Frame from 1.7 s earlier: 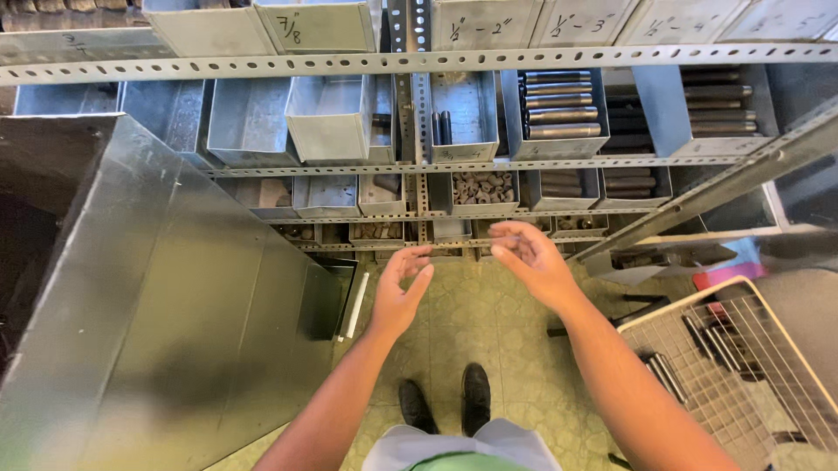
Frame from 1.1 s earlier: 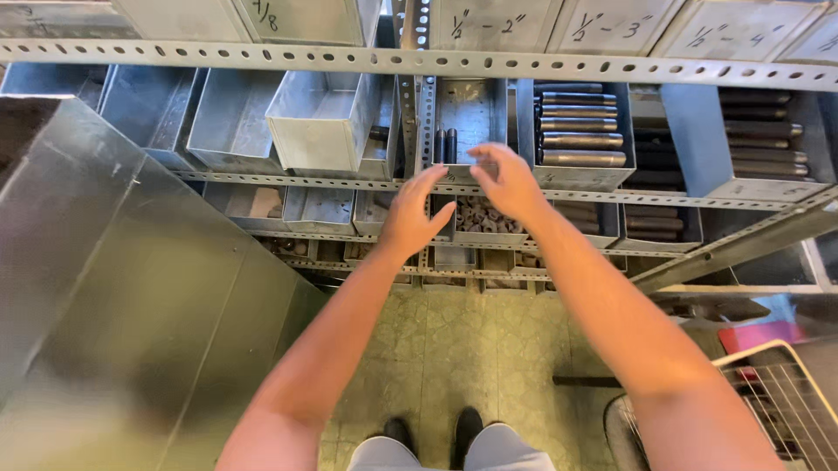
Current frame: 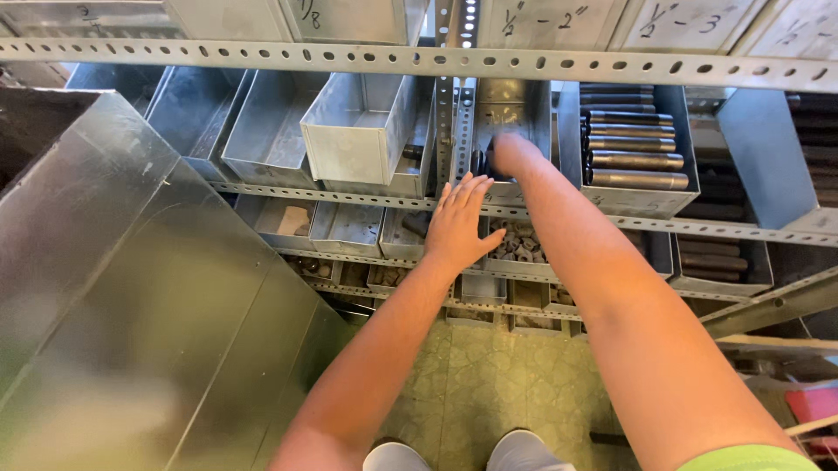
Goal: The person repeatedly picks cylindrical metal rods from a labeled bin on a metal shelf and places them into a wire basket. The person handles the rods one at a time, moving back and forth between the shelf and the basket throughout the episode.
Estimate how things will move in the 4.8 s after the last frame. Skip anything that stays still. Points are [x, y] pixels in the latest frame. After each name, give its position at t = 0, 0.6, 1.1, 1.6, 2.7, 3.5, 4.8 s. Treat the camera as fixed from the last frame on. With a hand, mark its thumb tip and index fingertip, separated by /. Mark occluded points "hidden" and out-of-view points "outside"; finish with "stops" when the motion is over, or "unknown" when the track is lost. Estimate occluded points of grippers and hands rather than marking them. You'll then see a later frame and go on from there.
dark cylindrical metal rod: [488, 158] [508, 171] [553, 233] [543, 372] outside outside outside
left hand: [502, 232]/[493, 180] [507, 241]/[496, 189] [502, 361]/[460, 312] [429, 458]/[430, 406] outside outside outside
right hand: [489, 154]/[495, 156] [508, 156]/[509, 152] [591, 260]/[589, 257] [592, 427]/[581, 403] outside outside outside

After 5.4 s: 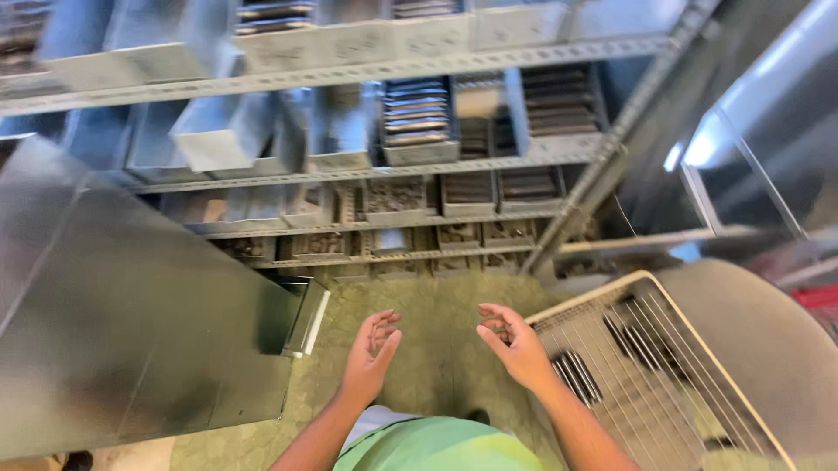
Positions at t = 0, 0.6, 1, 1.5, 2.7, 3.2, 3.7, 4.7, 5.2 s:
dark cylindrical metal rod: [317, 143] [317, 143] [317, 143] [317, 143] [338, 141] [344, 139] [349, 138] [302, 193] [289, 274]
left hand: [395, 334]/[393, 314] [263, 317]/[271, 299] [247, 306]/[257, 289] [288, 246]/[290, 234] [335, 121]/[345, 121] [349, 134]/[348, 126] [358, 125]/[351, 116] [263, 198]/[267, 194] [247, 278]/[257, 264]
right hand: [482, 329]/[481, 309] [348, 306]/[350, 287] [330, 298]/[336, 281] [321, 231]/[325, 218] [330, 176]/[342, 146] [331, 179]/[343, 144] [333, 176]/[338, 142] [335, 245]/[351, 225] [328, 276]/[337, 255]

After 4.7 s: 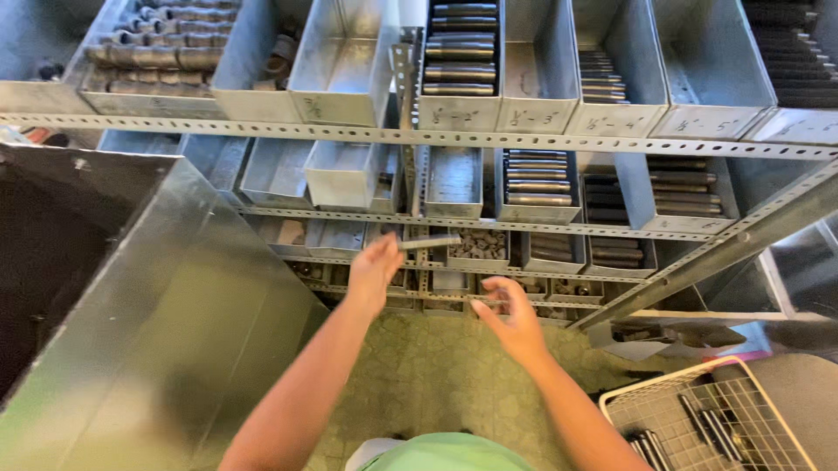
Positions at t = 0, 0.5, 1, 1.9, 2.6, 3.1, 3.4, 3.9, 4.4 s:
dark cylindrical metal rod: [428, 242] [416, 328] [496, 409] outside [604, 469] [641, 468] stops
left hand: [393, 244]/[388, 237] [377, 327]/[382, 312] [471, 369]/[478, 366] [637, 439]/[633, 432] [606, 439]/[599, 431] [644, 438]/[633, 440] [586, 409]/[567, 414] [492, 414]/[480, 380] [338, 424]/[322, 461]
right hand: [473, 306]/[486, 286] [472, 341]/[477, 318] [583, 427]/[569, 409] outside outside outside [646, 442]/[645, 457] [553, 437]/[548, 399] [569, 414]/[559, 418]

